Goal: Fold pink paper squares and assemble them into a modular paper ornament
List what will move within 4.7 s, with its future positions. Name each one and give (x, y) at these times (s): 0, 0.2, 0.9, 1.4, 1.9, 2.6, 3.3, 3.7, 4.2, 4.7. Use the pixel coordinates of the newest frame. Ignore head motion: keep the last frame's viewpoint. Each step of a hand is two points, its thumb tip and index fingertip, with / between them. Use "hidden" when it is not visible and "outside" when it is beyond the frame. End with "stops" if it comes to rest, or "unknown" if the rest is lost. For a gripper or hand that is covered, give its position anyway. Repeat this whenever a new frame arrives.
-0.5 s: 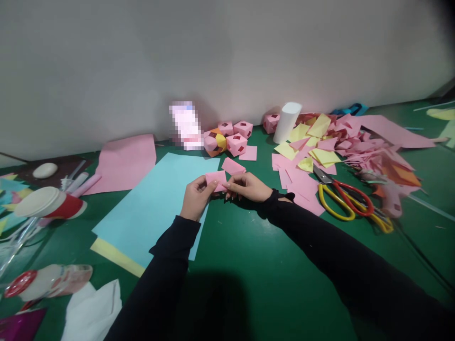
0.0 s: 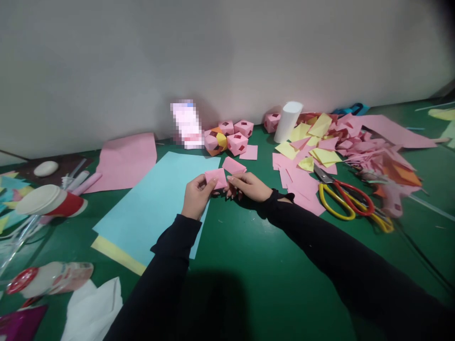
folded pink paper square: (216, 179) (216, 179) (216, 179) (217, 181) (218, 180) (224, 176) (229, 177) (231, 180) (230, 183) (228, 186)
left hand: (219, 177)/(219, 177) (220, 178)/(219, 177) (220, 178)/(219, 177) (224, 181)/(220, 184) (222, 179)/(219, 185) (226, 182)/(220, 190) (228, 186)/(224, 192) (230, 189)/(226, 192) (228, 188)/(223, 195) (228, 186)/(221, 196)
right hand: (224, 179)/(227, 191) (223, 183)/(228, 191) (223, 185)/(228, 191) (223, 183)/(230, 191) (223, 181)/(228, 189) (226, 178)/(232, 185) (228, 174)/(229, 179) (228, 176)/(236, 183) stops

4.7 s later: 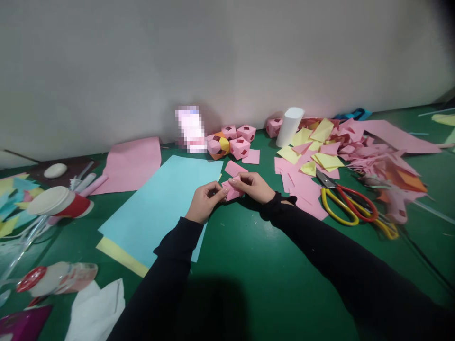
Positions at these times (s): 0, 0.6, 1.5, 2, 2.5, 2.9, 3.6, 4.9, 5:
folded pink paper square: (231, 189) (231, 191) (229, 192) (229, 195) (228, 196) (225, 194) (235, 201) (233, 206) (233, 206)
pink paper piece: (236, 170) (236, 170) (236, 170) (236, 170) (236, 170) (236, 170) (234, 172) (225, 174) (225, 174)
left hand: (231, 189)/(224, 199) (228, 186)/(221, 194) (226, 184)/(219, 192) (227, 185)/(223, 193) (228, 185)/(224, 193) (225, 184)/(217, 194) (233, 192)/(226, 199) (227, 183)/(231, 183) (227, 183)/(230, 183)
right hand: (230, 181)/(237, 189) (231, 178)/(240, 189) (232, 177)/(237, 184) (230, 180)/(236, 188) (228, 185)/(233, 191) (228, 185)/(233, 190) (239, 175)/(241, 166) (233, 185)/(226, 177) (233, 185)/(226, 177)

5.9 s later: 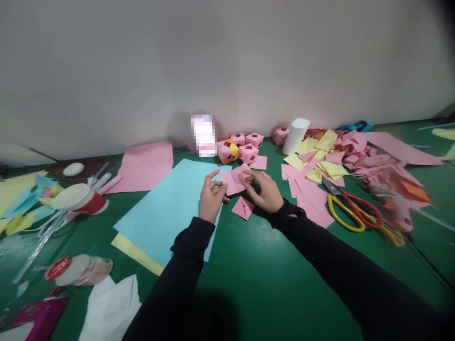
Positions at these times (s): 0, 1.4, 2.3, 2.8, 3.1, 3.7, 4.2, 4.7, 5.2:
left hand: (229, 183)/(219, 173) (232, 181)/(237, 190) (236, 184)/(234, 185) (235, 185)/(232, 186) (230, 179)/(225, 174) (233, 187)/(224, 174) (233, 186)/(228, 182) (236, 189)/(231, 186) (235, 188)/(230, 182)
right hand: (246, 186)/(241, 173) (236, 190)/(246, 188) (240, 185)/(245, 190) (241, 183)/(243, 187) (242, 183)/(238, 183) (243, 179)/(240, 177) (245, 176)/(245, 189) (245, 178)/(246, 186) (244, 180)/(245, 186)

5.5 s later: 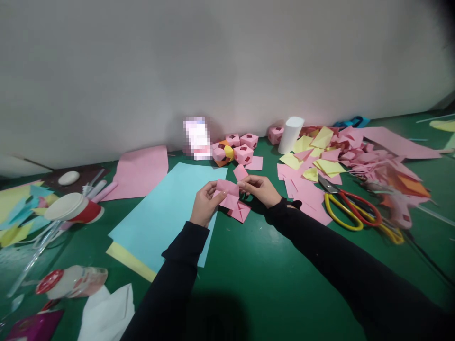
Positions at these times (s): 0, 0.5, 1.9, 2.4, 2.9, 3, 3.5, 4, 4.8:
left hand: (230, 192)/(225, 184) (231, 192)/(227, 187) (236, 198)/(233, 192) (235, 196)/(231, 191) (231, 191)/(229, 193) (232, 191)/(229, 193) (234, 192)/(230, 195) (233, 193)/(231, 194) (233, 195)/(231, 191)
right hand: (238, 184)/(239, 188) (233, 193)/(237, 195) (232, 198)/(242, 198) (232, 198)/(239, 199) (234, 191)/(238, 195) (235, 191)/(238, 195) (234, 192)/(237, 196) (236, 189)/(239, 193) (232, 196)/(239, 201)

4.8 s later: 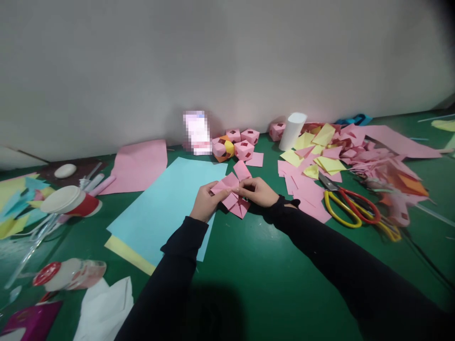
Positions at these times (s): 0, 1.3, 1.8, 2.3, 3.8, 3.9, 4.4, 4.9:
left hand: (233, 190)/(231, 187) (234, 189)/(231, 183) (232, 185)/(231, 188) (233, 188)/(232, 192) (231, 186)/(226, 194) (232, 187)/(226, 196) (236, 192)/(230, 197) (231, 185)/(228, 193)
right hand: (232, 192)/(239, 197) (237, 180)/(241, 186) (235, 183)/(238, 189) (236, 183)/(242, 192) (230, 193)/(241, 195) (230, 195)/(243, 196) (231, 198)/(247, 196) (233, 188)/(238, 194)

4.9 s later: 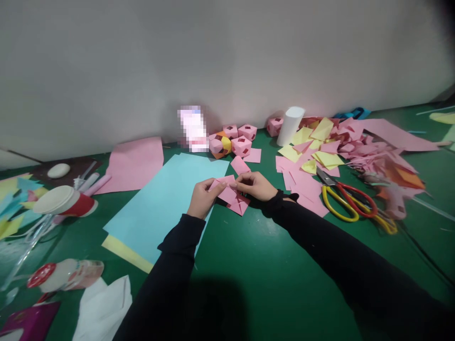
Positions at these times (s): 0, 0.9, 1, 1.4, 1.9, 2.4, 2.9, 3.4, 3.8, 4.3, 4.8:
right hand: (230, 185)/(235, 190) (231, 187)/(237, 191) (230, 187)/(237, 191) (233, 179)/(239, 188) (234, 176)/(239, 189) (231, 184)/(237, 191) (229, 188)/(236, 192) (229, 190)/(237, 194) (230, 186)/(236, 191) (233, 177)/(239, 183) (238, 174)/(235, 178)

